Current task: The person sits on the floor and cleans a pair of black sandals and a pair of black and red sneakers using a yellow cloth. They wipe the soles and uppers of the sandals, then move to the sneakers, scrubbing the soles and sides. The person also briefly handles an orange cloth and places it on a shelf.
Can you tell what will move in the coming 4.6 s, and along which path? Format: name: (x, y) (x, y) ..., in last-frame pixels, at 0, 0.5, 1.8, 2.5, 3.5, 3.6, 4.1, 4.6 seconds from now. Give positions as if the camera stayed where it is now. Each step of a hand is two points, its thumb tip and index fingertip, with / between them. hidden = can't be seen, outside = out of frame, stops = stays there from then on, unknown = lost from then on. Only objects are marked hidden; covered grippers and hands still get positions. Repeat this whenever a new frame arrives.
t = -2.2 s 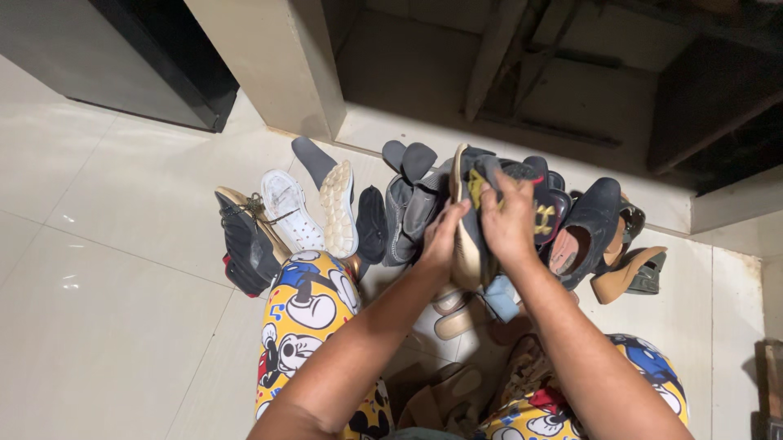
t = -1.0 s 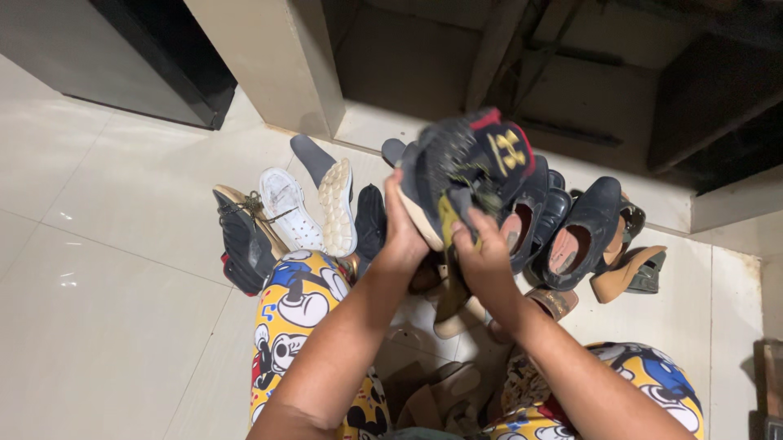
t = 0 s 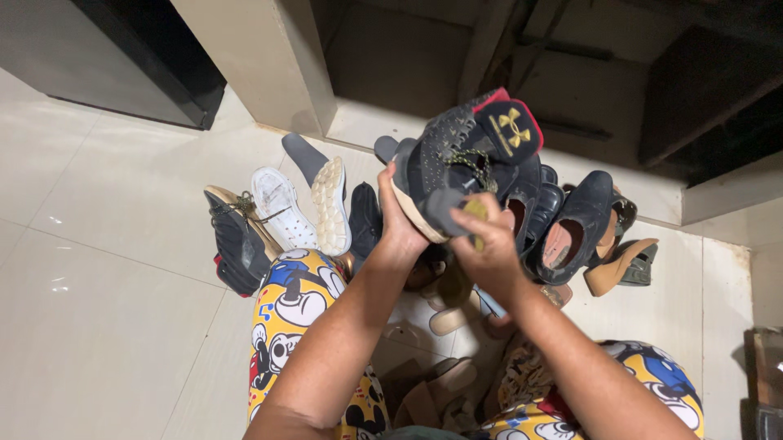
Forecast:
black and red high-top sneaker: (460, 161) (463, 165) (506, 213) (532, 220) (518, 223) (535, 230) (542, 249) (475, 185)
yellow and grey cloth: (459, 218) (473, 214) (551, 207) (576, 205) (555, 191) (577, 198) (638, 265) (563, 213)
left hand: (387, 164)/(427, 157) (421, 170)/(443, 169) (503, 273)/(484, 209) (517, 297)/(504, 224) (505, 278)/(492, 219) (506, 287)/(497, 224) (463, 255)/(493, 224) (402, 172)/(449, 173)
right hand: (455, 237)/(446, 215) (474, 198)/(479, 175) (545, 195)/(549, 180) (586, 166)/(590, 151) (565, 173)/(574, 155) (591, 170)/(595, 160) (620, 209)/(605, 200) (560, 220)/(573, 198)

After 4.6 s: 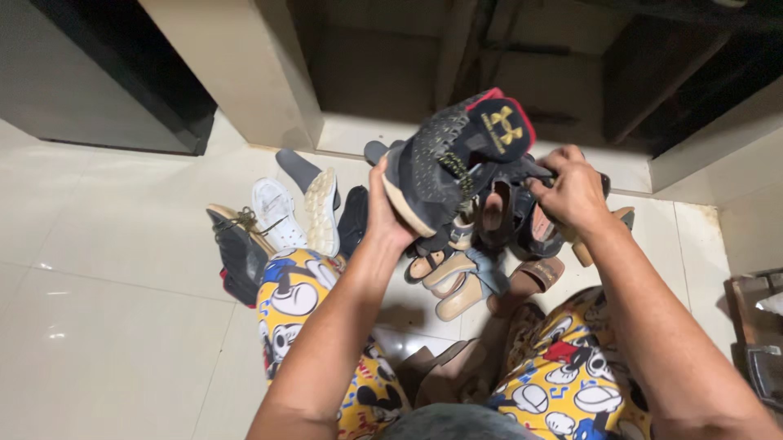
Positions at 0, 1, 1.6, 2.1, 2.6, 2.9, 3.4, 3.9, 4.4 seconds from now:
black and red high-top sneaker: (450, 159) (530, 174) (411, 180) (397, 199) (392, 199) (388, 202) (393, 201) (406, 198) (366, 198)
black and red high-top sneaker: (240, 254) (240, 254) (240, 254) (240, 254) (240, 254) (240, 254) (254, 228) (264, 223) (308, 211)
yellow and grey cloth: (532, 177) (563, 204) (442, 212) (428, 231) (425, 229) (422, 231) (432, 226) (453, 210) (446, 194)
shoe with cream textured sole: (322, 211) (322, 211) (319, 189) (319, 191) (303, 179) stops
left hand: (383, 156)/(426, 152) (352, 152)/(389, 157) (324, 174)/(326, 186) (339, 240)/(338, 239) (298, 250)/(304, 256) (260, 288)/(256, 303) (256, 255)/(250, 265) (280, 236)/(270, 231) (313, 222)/(311, 202)
right hand: (531, 184)/(539, 162) (552, 175)/(556, 171) (437, 181)/(439, 176) (422, 208)/(421, 212) (423, 208)/(421, 211) (419, 211)/(417, 213) (429, 205)/(427, 208) (448, 186)/(449, 188) (430, 183)/(429, 175)

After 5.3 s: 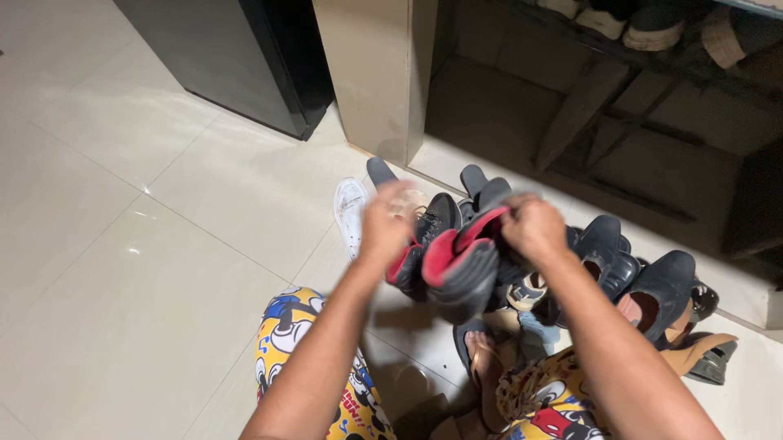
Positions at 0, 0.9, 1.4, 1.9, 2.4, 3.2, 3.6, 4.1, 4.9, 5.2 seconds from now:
black and red high-top sneaker: (467, 263) (477, 200) (442, 206) (436, 209) (457, 230) (496, 258) (491, 253) (497, 246) (482, 230) (479, 229)
yellow and grey cloth: hidden (562, 224) (459, 214) (445, 220) (466, 205) (547, 192) (530, 196) (529, 185) (502, 180) (501, 190)
left hand: (414, 201)/(413, 191) (432, 197)/(455, 198) (448, 223)/(436, 193) (445, 215)/(432, 194) (464, 233)/(446, 204) (486, 273)/(474, 226) (484, 266)/(470, 223) (492, 256)/(484, 218) (478, 224)/(471, 207) (478, 224)/(470, 207)
right hand: (503, 215)/(503, 205) (557, 177)/(553, 165) (459, 215)/(466, 175) (461, 225)/(462, 198) (481, 214)/(488, 187) (555, 174)/(555, 150) (546, 188)/(547, 161) (546, 184)/(544, 154) (516, 201)/(506, 168) (512, 209)/(501, 170)

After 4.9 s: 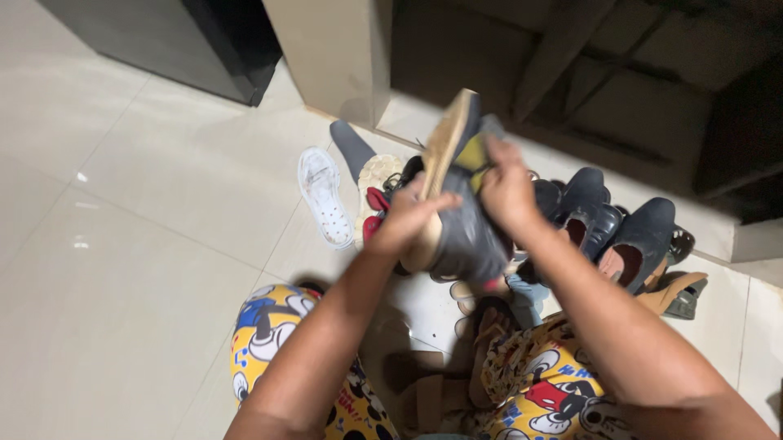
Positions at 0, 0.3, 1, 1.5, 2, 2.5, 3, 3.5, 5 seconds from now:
black and red high-top sneaker: (458, 202) (452, 202) (429, 190) (428, 195) (464, 209) (500, 230) (510, 230) (510, 234) (460, 183)
yellow and grey cloth: (478, 149) (477, 161) (450, 187) (452, 195) (499, 197) (544, 173) (565, 153) (569, 145) (632, 127)
left hand: (454, 200)/(446, 179) (455, 199)/(445, 180) (432, 179)/(429, 168) (436, 184)/(430, 177) (469, 195)/(464, 191) (490, 231)/(479, 204) (492, 245)/(473, 202) (491, 244)/(482, 199) (449, 177)/(441, 161)
right hand: (493, 172)/(483, 135) (490, 181)/(477, 139) (474, 212)/(442, 176) (475, 226)/(448, 182) (496, 178)/(493, 155) (543, 145)/(521, 137) (566, 123)/(541, 127) (576, 115)/(554, 118) (681, 87)/(653, 77)

